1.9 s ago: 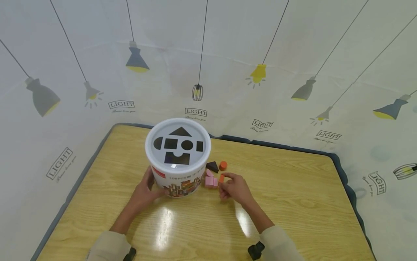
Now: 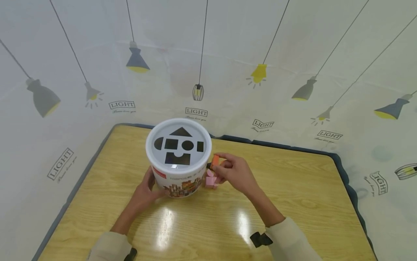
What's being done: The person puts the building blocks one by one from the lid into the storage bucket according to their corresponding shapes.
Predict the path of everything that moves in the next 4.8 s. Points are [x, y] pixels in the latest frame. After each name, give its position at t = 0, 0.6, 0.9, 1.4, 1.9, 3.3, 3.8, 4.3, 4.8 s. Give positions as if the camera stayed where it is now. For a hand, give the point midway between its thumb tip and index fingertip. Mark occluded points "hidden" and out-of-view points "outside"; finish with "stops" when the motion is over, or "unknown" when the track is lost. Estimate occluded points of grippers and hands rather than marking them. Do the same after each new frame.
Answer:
orange rectangular block: [215, 161] [213, 152] [209, 149] [205, 144] [203, 143] hidden hidden hidden hidden
right hand: [213, 159] [211, 150] [207, 148] [203, 143] [201, 142] [201, 143] [207, 141] [214, 145] [217, 155]

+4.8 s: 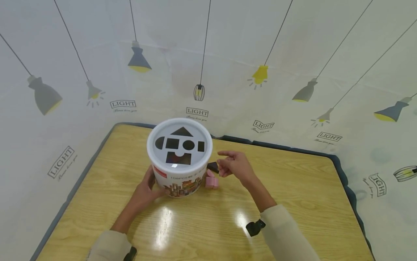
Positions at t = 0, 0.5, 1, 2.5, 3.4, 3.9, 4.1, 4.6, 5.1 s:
right hand: [217, 155] [216, 166] [213, 171] [214, 180] [214, 180] [214, 179] [213, 178] [213, 177] [214, 173]

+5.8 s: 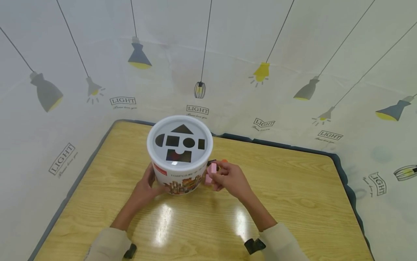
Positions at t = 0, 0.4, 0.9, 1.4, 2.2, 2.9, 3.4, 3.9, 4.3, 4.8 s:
pink rectangular block: [214, 168] [214, 165] [216, 159] [217, 153] [213, 148] [208, 141] [204, 141] [204, 142] hidden hidden
right hand: [210, 167] [210, 162] [212, 158] [214, 153] [211, 145] [206, 139] [202, 139] stops

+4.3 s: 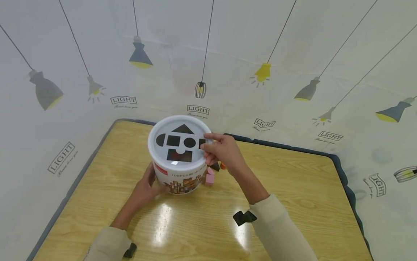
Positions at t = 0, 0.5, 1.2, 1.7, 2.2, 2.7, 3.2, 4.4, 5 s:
right hand: [202, 141] [203, 141] [213, 138] [221, 142] [225, 148] [225, 153] [225, 153] [224, 161] [222, 160]

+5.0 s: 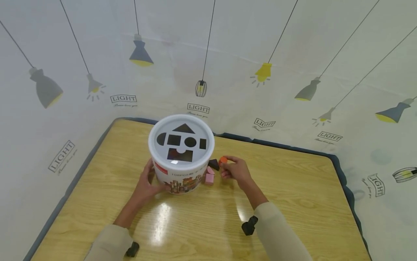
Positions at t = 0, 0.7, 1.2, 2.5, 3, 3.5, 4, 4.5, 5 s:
orange cylinder block: [223, 161] [218, 160] [215, 157] [219, 151] [221, 144] [215, 141] [206, 140] [198, 136] [192, 136]
right hand: [222, 159] [217, 158] [213, 155] [217, 148] [220, 141] [213, 138] [205, 138] [196, 135] [191, 135]

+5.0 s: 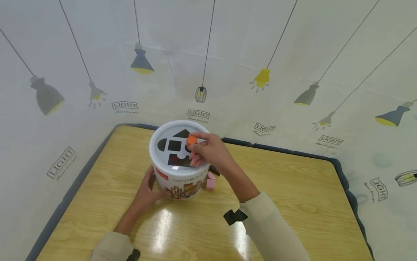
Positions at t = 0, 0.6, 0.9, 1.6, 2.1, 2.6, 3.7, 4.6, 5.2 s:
right hand: [191, 140] [189, 143] [189, 144] [200, 139] [208, 140] [214, 142] [213, 162] [210, 173] [211, 178]

